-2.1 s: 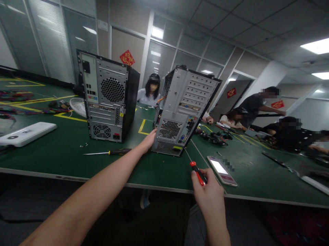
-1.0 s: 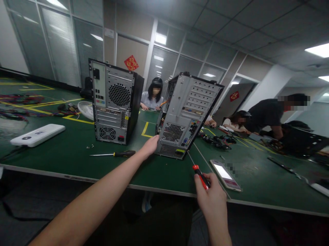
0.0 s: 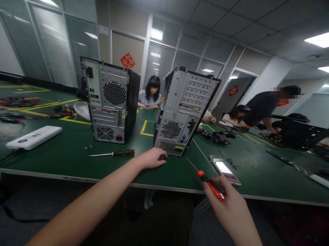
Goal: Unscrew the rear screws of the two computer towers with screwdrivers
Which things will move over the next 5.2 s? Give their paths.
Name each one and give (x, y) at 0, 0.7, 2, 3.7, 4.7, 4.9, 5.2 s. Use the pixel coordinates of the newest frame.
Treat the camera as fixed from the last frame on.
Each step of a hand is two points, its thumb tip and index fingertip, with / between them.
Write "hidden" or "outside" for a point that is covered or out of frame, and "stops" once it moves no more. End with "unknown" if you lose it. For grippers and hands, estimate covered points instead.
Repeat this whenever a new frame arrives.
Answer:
red and black screwdriver: (208, 182) (198, 183) (192, 181) (179, 177) (167, 177) stops
small metal screw: (168, 158) (171, 154) (168, 151) (163, 153) hidden hidden hidden
left hand: (166, 163)/(167, 160) (169, 152)/(167, 153) (166, 149)/(167, 150) (155, 128)/(158, 130) (160, 132)/(161, 129) stops
right hand: (205, 183)/(208, 184) (195, 185)/(198, 184) (190, 183)/(191, 181) (177, 179)/(177, 178) (167, 179)/(168, 177) stops

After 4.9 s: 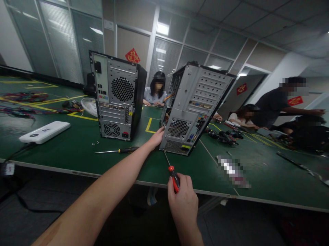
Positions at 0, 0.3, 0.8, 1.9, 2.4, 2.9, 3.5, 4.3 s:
red and black screwdriver: (174, 176) (173, 176) (173, 176) (172, 175) (167, 174) stops
right hand: (173, 178)/(175, 176) (174, 178)/(175, 176) (172, 177)/(174, 176) (172, 177)/(173, 175) (167, 183)/(166, 176) (163, 181)/(162, 176) (166, 183)/(164, 177) (162, 181)/(161, 176)

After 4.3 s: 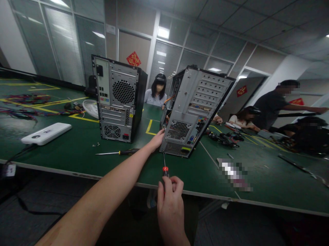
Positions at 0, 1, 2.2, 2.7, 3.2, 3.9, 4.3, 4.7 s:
right hand: (162, 184)/(161, 178) (163, 187)/(161, 179) (164, 186)/(162, 178) (164, 185)/(162, 179) (165, 187)/(163, 177) (161, 185)/(158, 184) (165, 190)/(159, 177) (163, 187)/(161, 177)

